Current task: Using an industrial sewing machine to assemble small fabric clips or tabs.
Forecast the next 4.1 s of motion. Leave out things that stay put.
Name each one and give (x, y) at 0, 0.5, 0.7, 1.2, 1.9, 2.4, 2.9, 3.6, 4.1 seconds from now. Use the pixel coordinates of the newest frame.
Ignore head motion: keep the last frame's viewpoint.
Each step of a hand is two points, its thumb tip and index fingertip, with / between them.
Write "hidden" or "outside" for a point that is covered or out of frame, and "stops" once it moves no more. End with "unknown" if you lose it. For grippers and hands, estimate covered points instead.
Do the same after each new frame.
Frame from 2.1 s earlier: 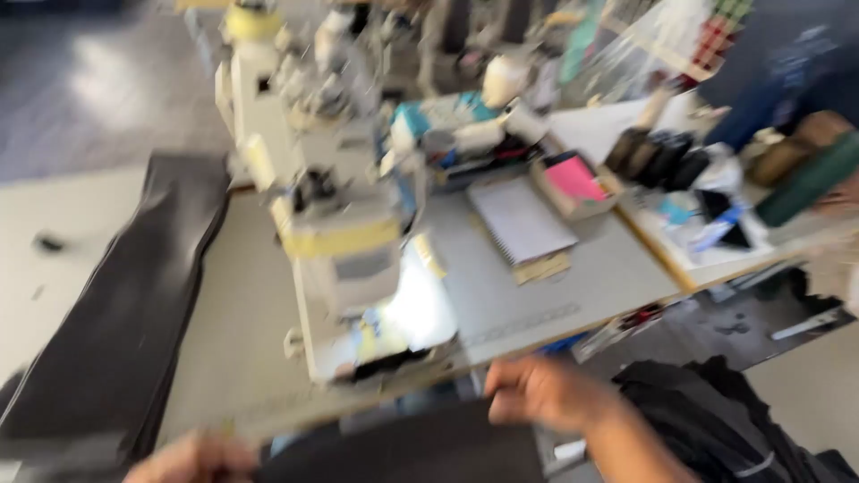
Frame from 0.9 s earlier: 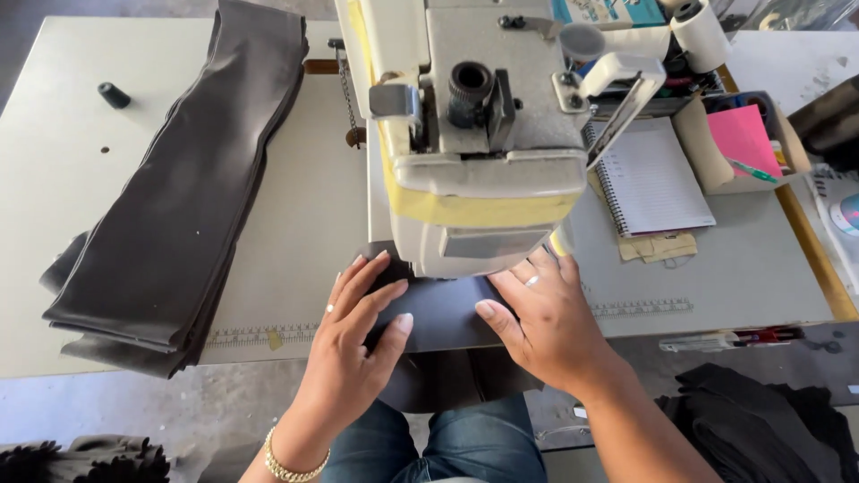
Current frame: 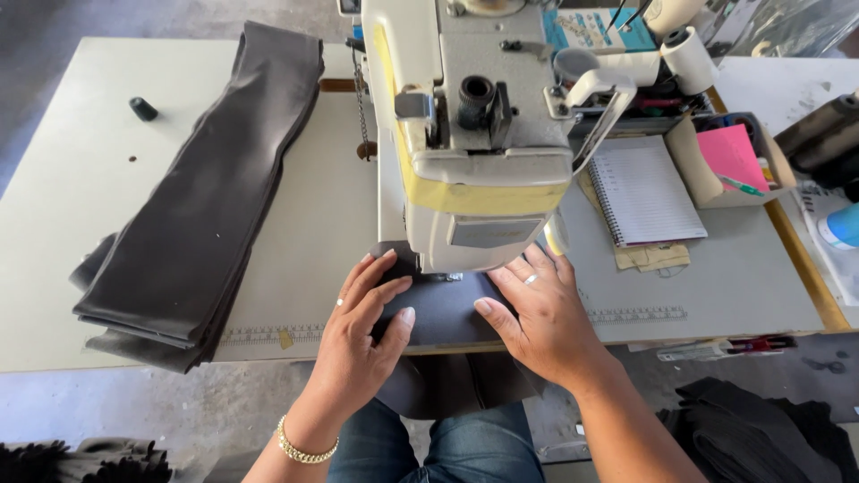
dark gray fabric band: (446, 329) (438, 325) (439, 324) (462, 339) (467, 325) (461, 324) (460, 326) (447, 324) (484, 322)
left hand: (407, 315)/(408, 285) (316, 214)/(324, 187) (325, 16)/outside outside outside outside unknown
right hand: (481, 300)/(487, 284) (484, 345)/(490, 298) (434, 388)/(445, 329) (388, 415)/(409, 338) (362, 390)/(376, 311) (370, 385)/(370, 315) (413, 420)/(419, 366) (532, 270)/(564, 303) (601, 264)/(616, 288)

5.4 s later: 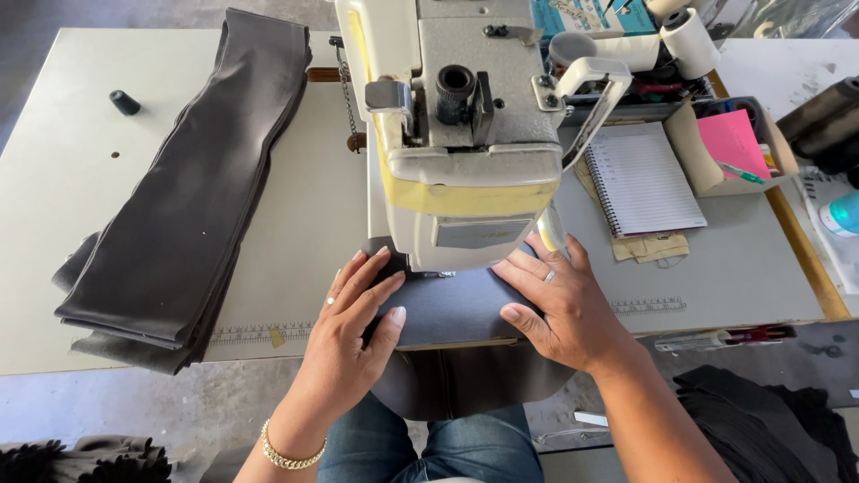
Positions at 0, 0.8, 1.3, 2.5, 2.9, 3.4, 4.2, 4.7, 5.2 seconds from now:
dark gray fabric band: (456, 322) (462, 321) (449, 322) (437, 310) (439, 313) (438, 319) (449, 320) (462, 318) (476, 314)
left hand: (397, 312)/(401, 276) (400, 316)/(403, 277) (400, 317)/(404, 277) outside outside outside (455, 384)/(448, 357) (431, 345)/(444, 320) (430, 339)/(454, 318)
right hand: (509, 308)/(497, 269) (540, 295)/(539, 245) (496, 307)/(504, 259) (515, 305)/(512, 261) (515, 305)/(513, 261) (511, 307)/(511, 263) (505, 310)/(506, 264) (515, 306)/(509, 260) (513, 304)/(508, 257)

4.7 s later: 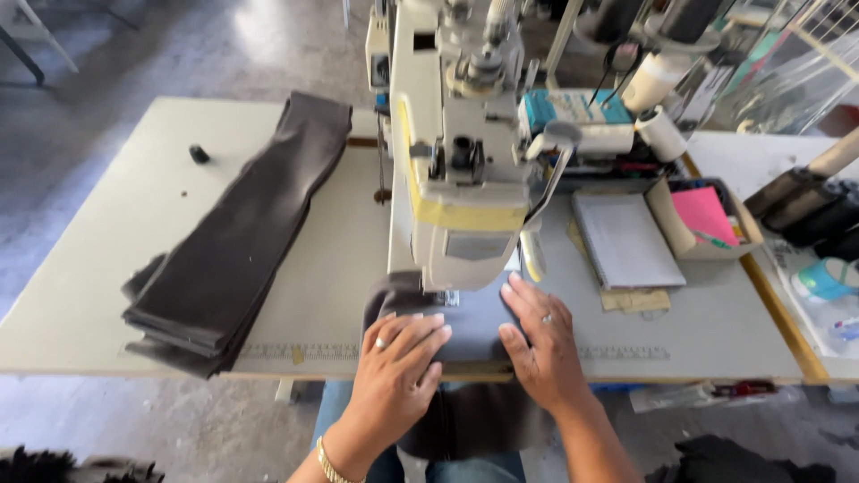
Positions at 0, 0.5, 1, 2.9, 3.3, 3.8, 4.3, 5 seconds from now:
dark gray fabric band: (463, 335) (480, 334) (481, 365) (245, 476) outside outside stops
left hand: (436, 357)/(448, 332) (436, 351)/(456, 330) (380, 357)/(405, 345) outside outside outside (217, 333)/(210, 322) (207, 337)/(209, 329)
right hand: (508, 328)/(504, 291) (506, 326)/(504, 289) (517, 378)/(520, 336) unknown

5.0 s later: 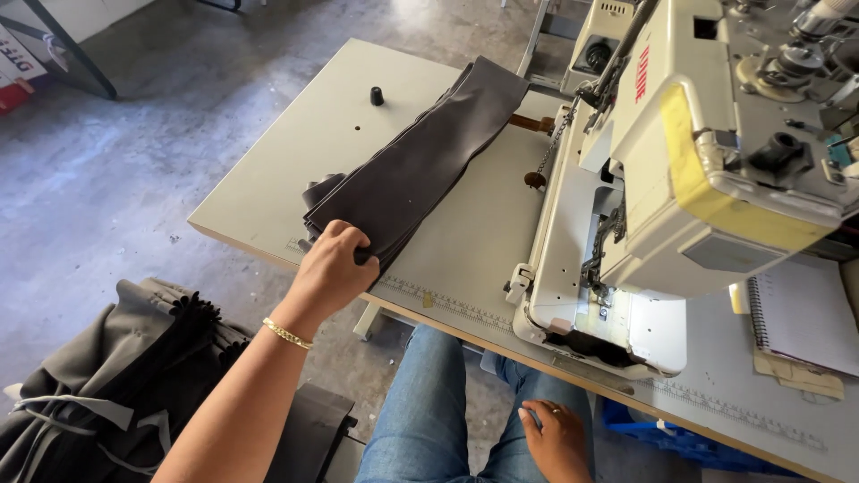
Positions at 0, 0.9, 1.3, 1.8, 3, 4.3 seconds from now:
dark gray fabric band: (416, 161) (469, 288) (454, 451) (474, 418) (570, 405) (584, 340)
left hand: (367, 256)/(365, 250) (435, 399)/(429, 413) (456, 385)/(460, 396) (494, 386)/(491, 396) (491, 333)/(480, 326) (573, 309)/(574, 286)
right hand: (521, 410)/(522, 403) (499, 462)/(508, 416) (509, 443)/(498, 430) (508, 423)/(511, 424) (707, 403)/(715, 426) (651, 331)/(662, 321)

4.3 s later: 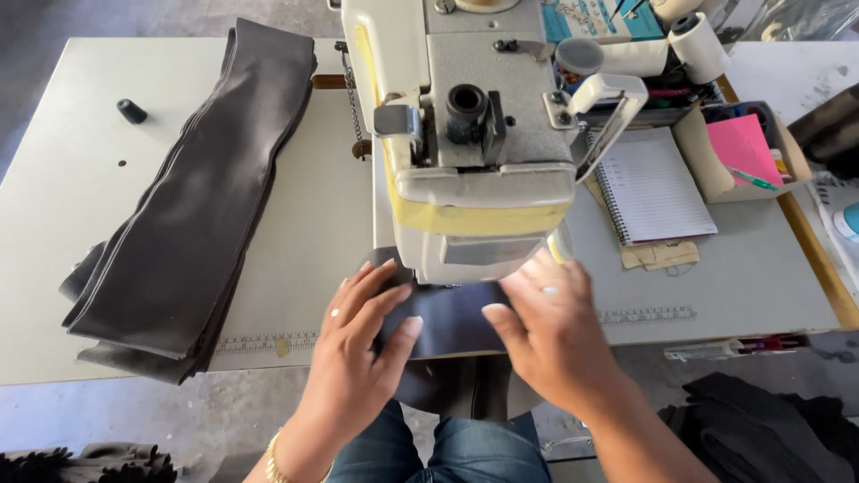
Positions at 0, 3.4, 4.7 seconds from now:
left hand: (409, 321)/(405, 291) (345, 336)/(331, 301) (410, 329)/(418, 298)
right hand: (497, 308)/(511, 286) (500, 314)/(502, 275) (473, 314)/(491, 305)

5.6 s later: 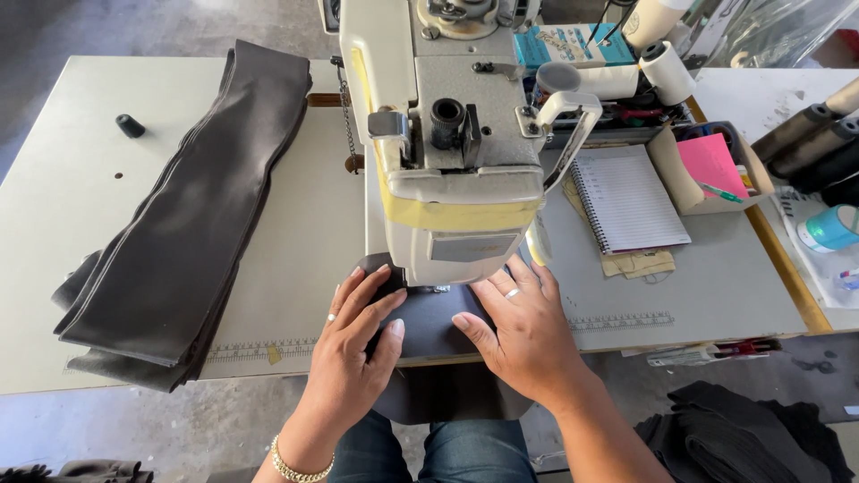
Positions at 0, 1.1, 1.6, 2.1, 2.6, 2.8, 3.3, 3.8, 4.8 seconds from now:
dark gray fabric band: (432, 333) (432, 335) (459, 331) (452, 334) (448, 332) (448, 332) (452, 322) (448, 341) outside
left hand: (394, 324)/(403, 294) (395, 329)/(405, 299) (399, 333)/(407, 305) (399, 336)/(406, 309) (399, 331)/(407, 304) (399, 328)/(407, 301) (433, 363)/(440, 335) (415, 357)/(434, 352) outside
right hand: (459, 314)/(468, 290) (465, 318)/(470, 285) (534, 330)/(542, 285) (496, 325)/(500, 279) (499, 315)/(499, 275) (500, 312)/(501, 275) (500, 312)/(501, 273) (538, 359)/(536, 317) outside/(383, 442)

